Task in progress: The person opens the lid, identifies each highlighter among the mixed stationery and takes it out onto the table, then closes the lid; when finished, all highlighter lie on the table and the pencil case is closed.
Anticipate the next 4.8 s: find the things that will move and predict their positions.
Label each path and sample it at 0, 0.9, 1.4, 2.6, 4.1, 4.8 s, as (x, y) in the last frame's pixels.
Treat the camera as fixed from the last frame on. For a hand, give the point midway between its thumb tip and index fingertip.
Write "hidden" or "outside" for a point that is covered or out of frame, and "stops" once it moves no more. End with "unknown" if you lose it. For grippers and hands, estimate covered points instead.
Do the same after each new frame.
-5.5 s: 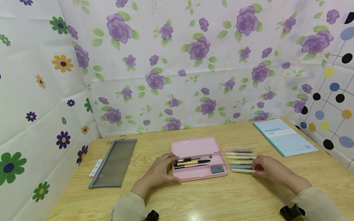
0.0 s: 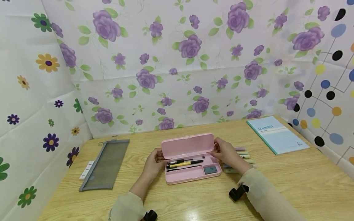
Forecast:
left hand: (165, 155) (166, 156) (165, 157) (170, 166) (176, 167) (176, 167)
right hand: (209, 149) (205, 138) (205, 140) (206, 155) (203, 162) (203, 163)

